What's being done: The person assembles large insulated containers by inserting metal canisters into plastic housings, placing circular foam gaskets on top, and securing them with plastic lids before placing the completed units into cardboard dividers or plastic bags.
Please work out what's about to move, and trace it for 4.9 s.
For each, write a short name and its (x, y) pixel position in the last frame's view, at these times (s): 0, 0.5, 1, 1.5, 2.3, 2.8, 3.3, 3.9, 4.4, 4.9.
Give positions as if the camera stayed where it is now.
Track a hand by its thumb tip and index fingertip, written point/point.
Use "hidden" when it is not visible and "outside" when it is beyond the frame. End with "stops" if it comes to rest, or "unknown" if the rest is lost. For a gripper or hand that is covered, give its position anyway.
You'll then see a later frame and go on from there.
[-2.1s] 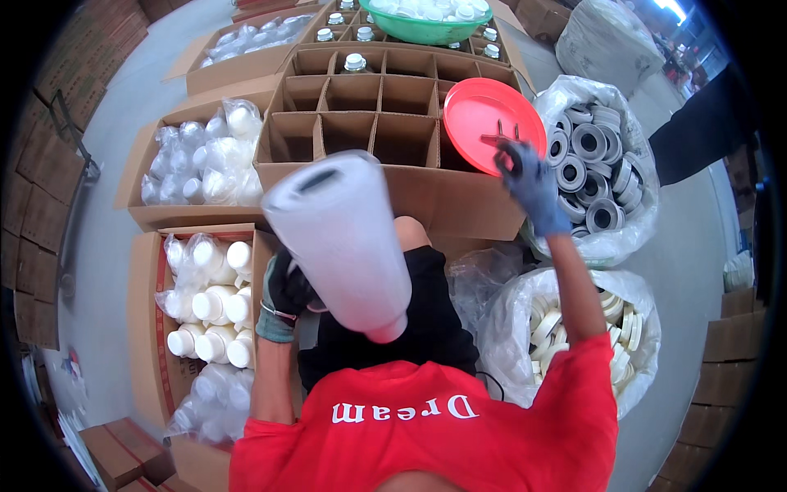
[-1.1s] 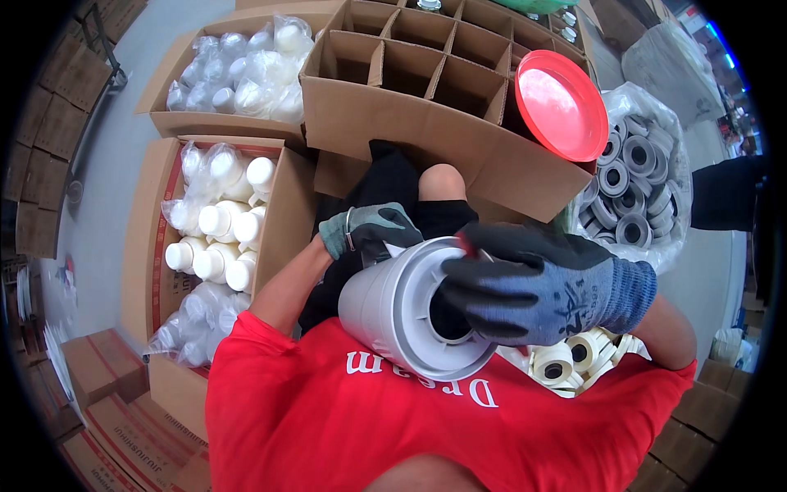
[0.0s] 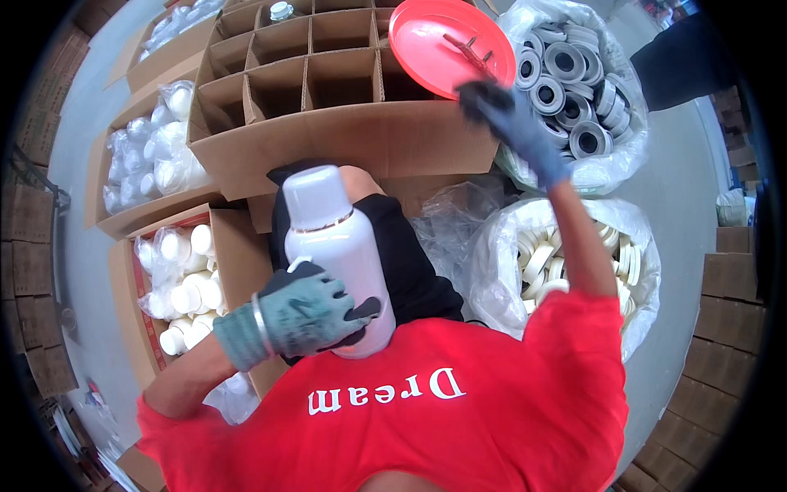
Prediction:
lavender thermos with gray base: (337, 271) (336, 272) (336, 272) (336, 272) (345, 271) (324, 264) (169, 378) (173, 359) (193, 372) (182, 367)
clear plastic bag: hidden (452, 214) (425, 140) (366, 210) (344, 214) (315, 274) (172, 383) (167, 358) (190, 375) (179, 369)
left hand: (340, 325)/(349, 303) (403, 180)/(428, 156) (379, 103)/(394, 109) (303, 287)/(283, 264) (330, 266)/(294, 230) (295, 256)/(293, 229) (206, 400)/(202, 391) (183, 381)/(182, 379) (222, 378)/(220, 376) (244, 338)/(242, 338)
right hand: (468, 104)/(467, 91) (437, 244)/(446, 235) (468, 213)/(464, 190) (416, 250)/(422, 231) (406, 297)/(405, 281) (418, 315)/(416, 306) (253, 338)/(230, 325) (313, 270)/(290, 259) (307, 271)/(286, 262) (303, 274)/(281, 266)

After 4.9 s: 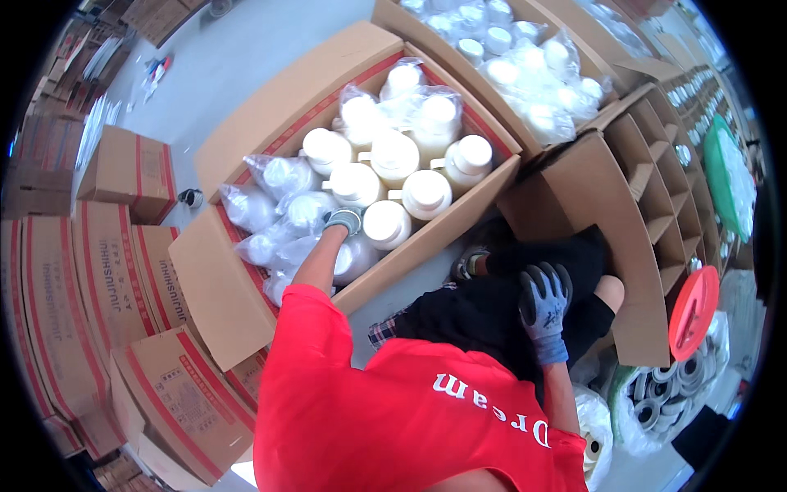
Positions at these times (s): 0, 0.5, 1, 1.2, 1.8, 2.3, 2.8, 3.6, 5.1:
cream thermos housing: (386, 225) (566, 231) (637, 331) (643, 330) (660, 327) (636, 308) (649, 307) (647, 339) (622, 331)
cream cup lid: (382, 223) (587, 250) (588, 385) (597, 386) (662, 386) (687, 374) hidden hidden (693, 319)
silver vacuum canister: (681, 156) (681, 156) (681, 156) (681, 156) (681, 156) (681, 156) (681, 156) (673, 229) (615, 305)
left hand: (362, 222)/(358, 218) (447, 241)/(438, 231) (530, 349)/(553, 327) (538, 346)/(557, 327) (642, 241)/(632, 240) (656, 242)/(650, 236) (598, 304)/(613, 296) (679, 165)/(691, 197) (537, 294)/(552, 268)
right hand: (526, 297)/(527, 275) (514, 282)/(585, 225) (568, 401)/(545, 402) (578, 401)/(554, 409) (612, 416)/(644, 388) (666, 401)/(690, 375) (694, 185)/(703, 177) (703, 292)/(737, 264) (646, 381)/(693, 340)

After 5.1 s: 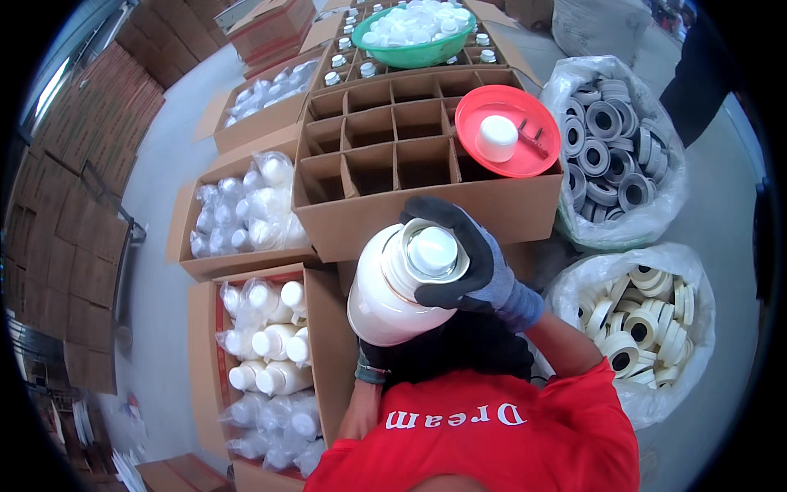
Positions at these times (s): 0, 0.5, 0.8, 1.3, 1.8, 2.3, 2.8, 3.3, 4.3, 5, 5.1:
cream thermos housing: (396, 289) (408, 278) (434, 317) (453, 314) (434, 315) (442, 325) (483, 348) (483, 316) (479, 316) (477, 297) (474, 298)
cream base ring with black center: hidden hidden hidden (586, 255) (404, 260) (423, 280) (526, 320) (525, 293) (518, 298) hidden hidden
left hand: (384, 324)/(379, 297) (362, 250)/(369, 226) (412, 282)/(418, 269) (480, 273)/(491, 218) (393, 283)/(394, 250) (415, 304)/(417, 268) (453, 305)/(458, 288) (445, 298)/(451, 288) (429, 288)/(441, 278) (445, 310)/(455, 295) (431, 310)/(435, 291)
right hand: (416, 300)/(415, 210) (442, 343)/(460, 310) (537, 321)/(539, 312) (587, 281)/(589, 272) (447, 247)/(444, 237) (428, 255)/(417, 256) (505, 313)/(507, 290) (534, 270)/(515, 256) (513, 265)/(497, 255) (526, 244)/(503, 251) (516, 250)/(498, 248)

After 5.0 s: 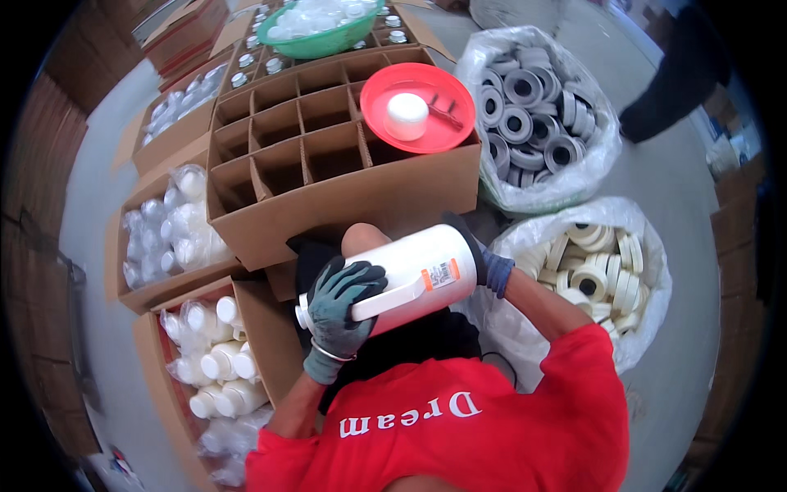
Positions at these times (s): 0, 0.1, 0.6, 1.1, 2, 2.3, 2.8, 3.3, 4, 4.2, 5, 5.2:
red two-pronged wrench: (443, 113) (443, 113) (443, 113) (443, 113) (443, 113) (443, 113) (428, 104) (413, 96) (427, 257) (429, 293) (418, 290) (430, 114)
cream thermos housing: (403, 280) (401, 282) (376, 334) (362, 335) (267, 236) (275, 236) (299, 244) (334, 283) (388, 321) (389, 327) (373, 344) (324, 308)
cream cup lid: (407, 116) (407, 116) (407, 116) (407, 116) (386, 107) (362, 218) (377, 309) hidden hidden hidden (310, 395) (217, 302)
cream base ring with black center: hidden hidden hidden hidden hidden hidden (250, 197) (309, 239) (404, 300) (412, 305) (409, 305) hidden
left hand: (372, 300)/(378, 283) (358, 303)/(358, 283) (346, 314)/(354, 295) (324, 338)/(319, 303) (301, 289)/(305, 279) (304, 277)/(305, 269) (278, 287)/(270, 268) (300, 312)/(299, 293) (346, 298)/(355, 283) (365, 295)/(376, 287) (319, 320)/(321, 311) (291, 297)/(296, 283)
right hand: (448, 216)/(425, 228) (439, 225)/(419, 226) (395, 340)/(338, 295) (339, 304)/(319, 294) (402, 137)/(372, 92) (373, 220)/(369, 191) (410, 197)/(406, 182) (400, 114)/(408, 109) (434, 269)/(407, 255) (442, 295)/(417, 290) (427, 300)/(409, 278) (425, 139)/(424, 126)

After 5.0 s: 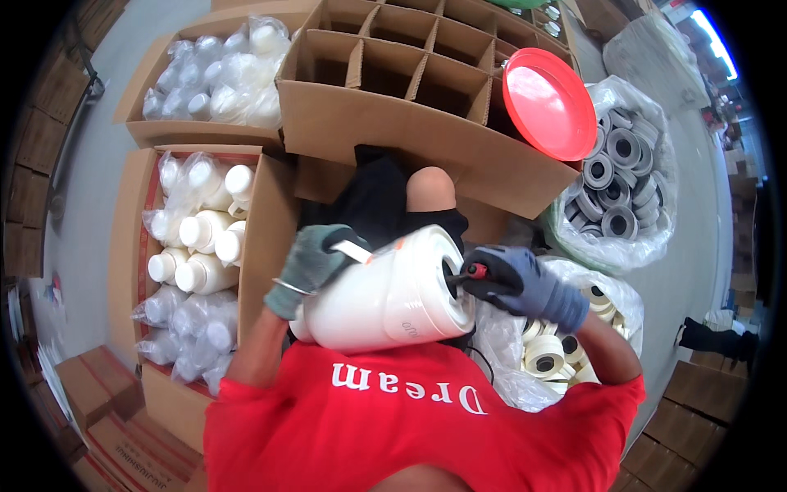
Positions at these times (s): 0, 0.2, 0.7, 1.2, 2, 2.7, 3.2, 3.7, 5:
red two-pronged wrench: (475, 272) (569, 122) (561, 116) stops
cream thermos housing: (387, 295) (370, 237) (395, 268) (390, 268) (389, 271) (389, 271) (389, 271) (389, 271) (284, 252)
cream cup lid: (303, 322) (260, 174) (420, 179) (417, 184) (401, 176) (401, 176) (401, 176) (401, 176) (212, 277)
clear plastic bag: hidden hidden hidden (448, 276) (522, 227) (439, 121) (304, 168) (341, 147) (245, 266)
left hand: (350, 244)/(356, 235) (345, 209)/(360, 196) (359, 291)/(405, 285) (411, 189)/(433, 174) (507, 226)/(507, 207) (348, 140)/(356, 127) (310, 171)/(332, 149) (304, 189)/(328, 177) (294, 295)/(301, 267)
right hand: (482, 288)/(477, 257) (556, 140)/(557, 127) (486, 242)/(489, 237) (448, 256)/(451, 248) (519, 278)/(517, 261) (450, 153)/(453, 134) (454, 179)/(454, 168) (416, 147)/(421, 127) (366, 232)/(368, 226)

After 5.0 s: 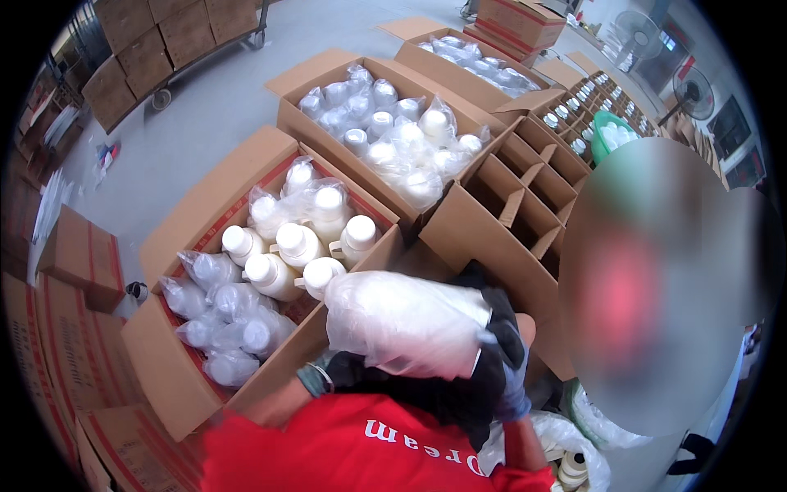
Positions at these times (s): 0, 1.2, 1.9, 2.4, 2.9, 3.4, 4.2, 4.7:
red two-pronged wrench: (622, 311) (622, 311) (622, 311) (622, 311) (625, 307) (627, 304) (584, 223) (584, 223)
cream thermos housing: (412, 326) (279, 133) (367, 120) (409, 145) stops
cream cup lid: (344, 307) (222, 163) (366, 108) (390, 138) stops
clear plastic bag: (403, 325) (275, 139) (368, 118) (409, 145) stops
lavender thermos housing: (355, 146) (356, 137) (459, 88) (518, 253) (518, 344) (484, 364) (486, 364) (498, 368)
lavender cup lid: (355, 139) (361, 122) (514, 75) (561, 331) (628, 309) (626, 285) (569, 192) (569, 192)
red plastic plate: (620, 297) (620, 297) (620, 297) (620, 297) (620, 297) (620, 298) (569, 215) (569, 215)
silver vacuum canister: hidden hidden hidden (609, 257) (609, 257) (609, 257) (606, 261) (625, 256)
left hand: (370, 354)/(385, 336) (278, 186)/(286, 178) (378, 137)/(376, 142) (459, 196)/(466, 196) (508, 314)/(527, 305) (492, 314)/(486, 324) (495, 328)/(495, 330) (536, 319)/(531, 324)
right hand: (480, 345)/(481, 340) (356, 163)/(356, 161) (493, 145)/(485, 134) (567, 337)/(570, 316) (614, 322)/(640, 297) (585, 310)/(604, 289) (605, 255)/(619, 245) (630, 254)/(645, 241)

